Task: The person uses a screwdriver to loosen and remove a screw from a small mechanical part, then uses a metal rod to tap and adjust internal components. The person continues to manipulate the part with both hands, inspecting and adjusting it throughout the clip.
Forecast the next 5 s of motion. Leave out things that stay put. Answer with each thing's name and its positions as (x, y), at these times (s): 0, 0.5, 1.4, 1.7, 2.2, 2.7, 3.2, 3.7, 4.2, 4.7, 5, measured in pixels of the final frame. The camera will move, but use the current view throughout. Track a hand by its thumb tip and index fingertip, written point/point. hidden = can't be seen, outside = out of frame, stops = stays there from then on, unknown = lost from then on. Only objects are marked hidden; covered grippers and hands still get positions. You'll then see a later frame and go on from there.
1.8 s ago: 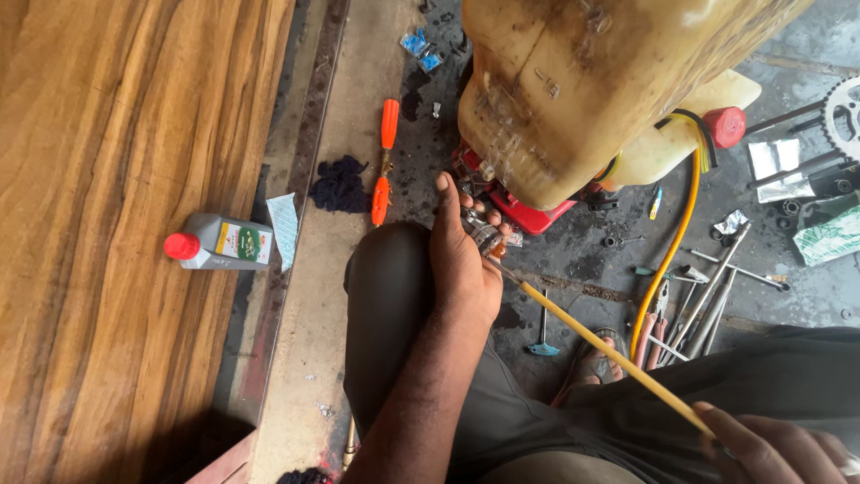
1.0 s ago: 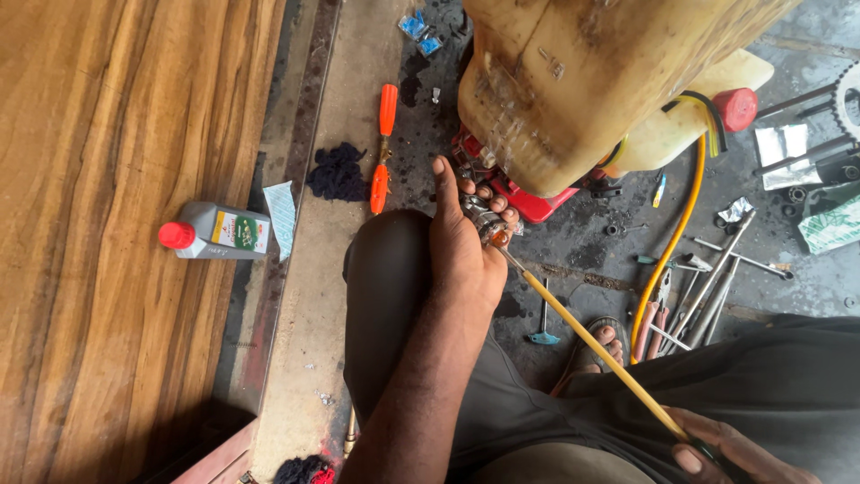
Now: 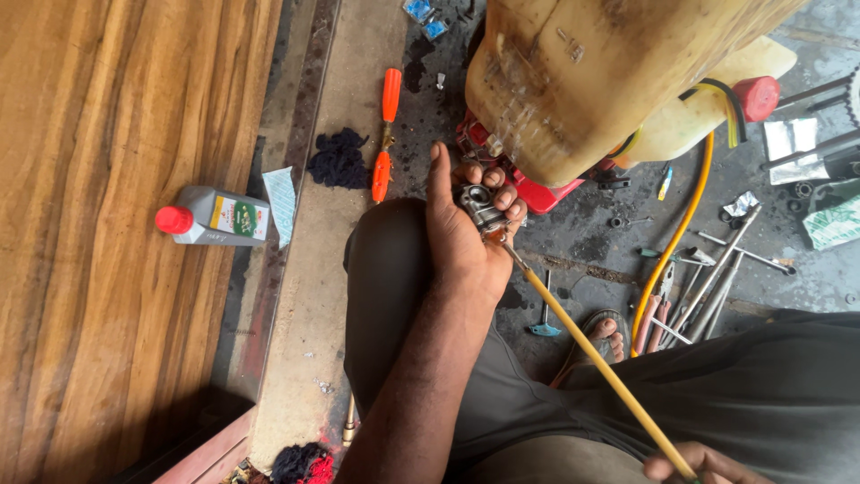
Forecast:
long screwdriver with yellow shaft and green handle: (622, 390) (611, 368) (629, 370) (633, 375) (633, 375) (627, 380) (654, 349) (630, 359) (653, 345) (650, 358) (634, 363)
left hand: (430, 148)/(468, 182) (452, 154)/(463, 178) (437, 150)/(461, 179) (433, 148)/(461, 178) (429, 145)/(468, 173) (428, 145)/(469, 173) (428, 142)/(467, 171) (427, 142)/(464, 170) (428, 144)/(465, 170) (423, 147)/(465, 172) (421, 146)/(463, 172)
right hand: (713, 462)/(651, 456) (658, 442)/(670, 397) (671, 448)/(671, 402) (698, 432)/(687, 410) (713, 431)/(663, 419) (694, 437)/(661, 432) (711, 427)/(720, 383) (690, 424)/(682, 404) (716, 423)/(724, 370) (704, 426)/(711, 373) (697, 445)/(689, 401)

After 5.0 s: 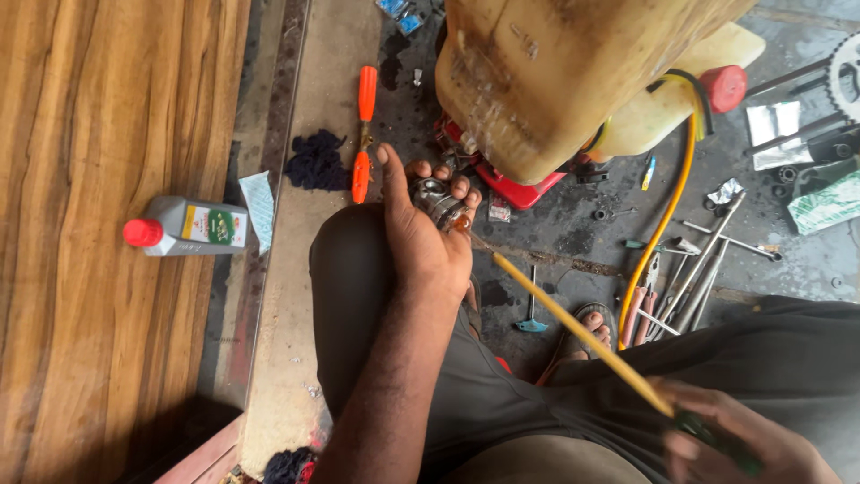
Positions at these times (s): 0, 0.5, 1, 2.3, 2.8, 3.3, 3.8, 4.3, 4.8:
long screwdriver with yellow shaft and green handle: (613, 360) (629, 349) (627, 349) (592, 369) (588, 373) (590, 364) (592, 355) (615, 353) (616, 342)
left hand: (373, 153)/(421, 177) (392, 150)/(426, 177) (400, 152)/(428, 179) (401, 145)/(430, 176) (396, 147)/(428, 174) (409, 147)/(429, 178) (418, 150)/(428, 171) stops
right hand: (674, 443)/(667, 397) (692, 410)/(691, 370) (694, 405)/(717, 360) (640, 429)/(640, 407) (621, 434)/(627, 416) unknown

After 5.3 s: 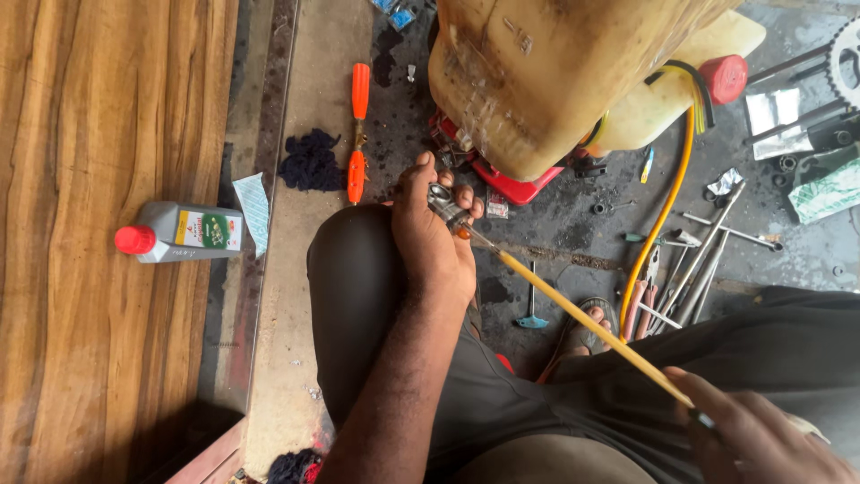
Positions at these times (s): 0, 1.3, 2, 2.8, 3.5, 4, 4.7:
right hand: (702, 426)/(709, 385) (723, 398)/(706, 376) (706, 408)/(700, 374) (693, 392)/(687, 370) (697, 386)/(701, 359) (693, 405)/(701, 370) (694, 409)/(689, 378)

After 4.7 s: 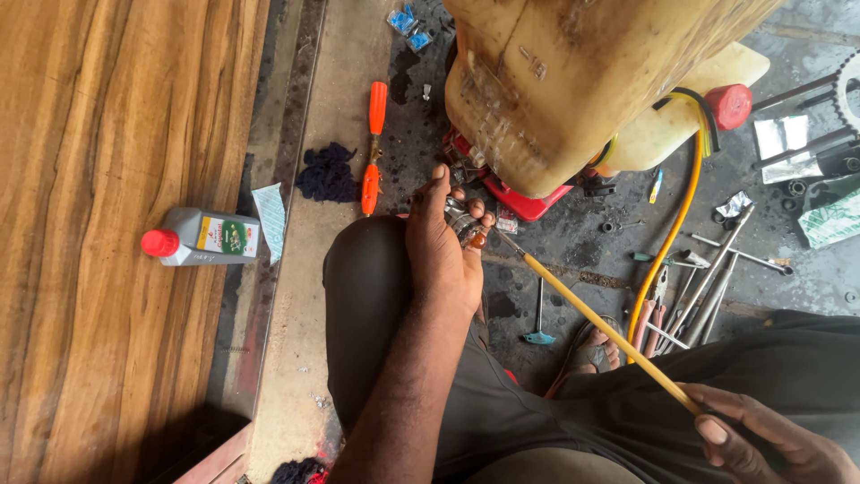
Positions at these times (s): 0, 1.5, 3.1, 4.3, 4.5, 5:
long screwdriver with yellow shaft and green handle: (640, 359) (599, 391) (619, 370) (627, 352) stops
left hand: (438, 168)/(444, 180) (432, 170)/(441, 194) (417, 168)/(434, 190) stops
right hand: (701, 427)/(696, 397) (641, 460)/(643, 425) (689, 426)/(661, 399) (693, 428)/(680, 385) (687, 419)/(681, 369) (685, 433)/(676, 384)

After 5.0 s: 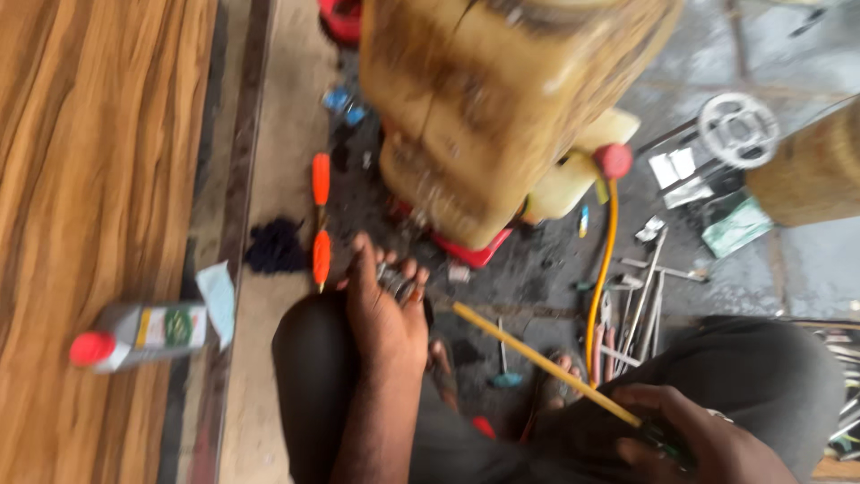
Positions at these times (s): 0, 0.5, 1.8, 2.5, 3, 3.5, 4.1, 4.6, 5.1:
long screwdriver with yellow shaft and green handle: (578, 384) (578, 389) (590, 386) (585, 376) (583, 387) (591, 377) (585, 375) (589, 379) (599, 389)
right hand: (639, 454)/(624, 407) (647, 447)/(630, 417) (662, 421)/(653, 401) (654, 429)/(655, 382) (653, 435)/(640, 395) (647, 427)/(645, 387) (649, 422)/(644, 391) (645, 425)/(652, 379) (658, 449)/(632, 432)

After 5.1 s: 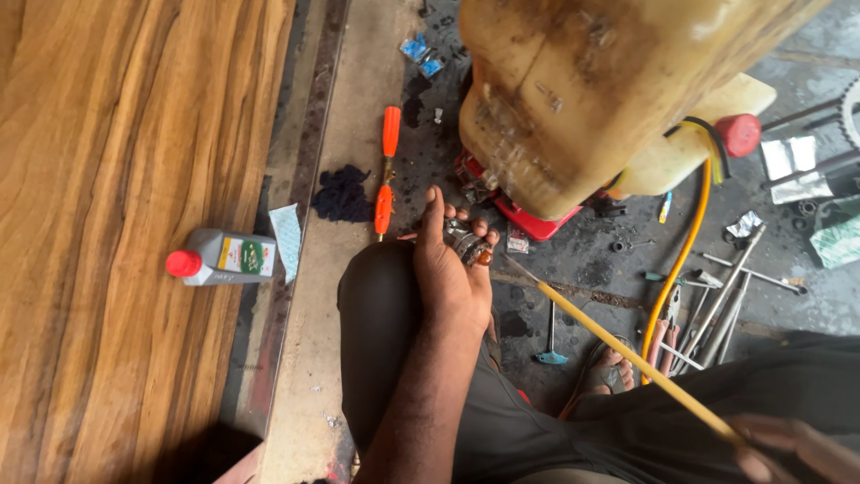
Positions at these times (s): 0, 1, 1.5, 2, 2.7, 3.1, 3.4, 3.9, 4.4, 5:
long screwdriver with yellow shaft and green handle: (666, 384) (623, 405) (633, 397) (648, 385) (670, 356) (672, 350) (673, 345) (672, 354) (595, 392) (616, 403)
left hand: (428, 191)/(446, 215) (427, 189)/(449, 214) (427, 191)/(449, 215) (429, 191)/(451, 215) (438, 194)/(454, 209) (440, 194)/(457, 210) (440, 195)/(457, 210) (443, 195)/(459, 207) (419, 191)/(444, 208) (438, 187)/(454, 199)
right hand: (727, 457)/(697, 434) (688, 459)/(679, 442) (707, 446)/(704, 425) (705, 437)/(709, 404) (692, 386)/(702, 355) (658, 363)/(669, 331) (639, 348)/(650, 324) (615, 346)/(626, 322) (610, 456)/(605, 426) (664, 463)/(657, 428)

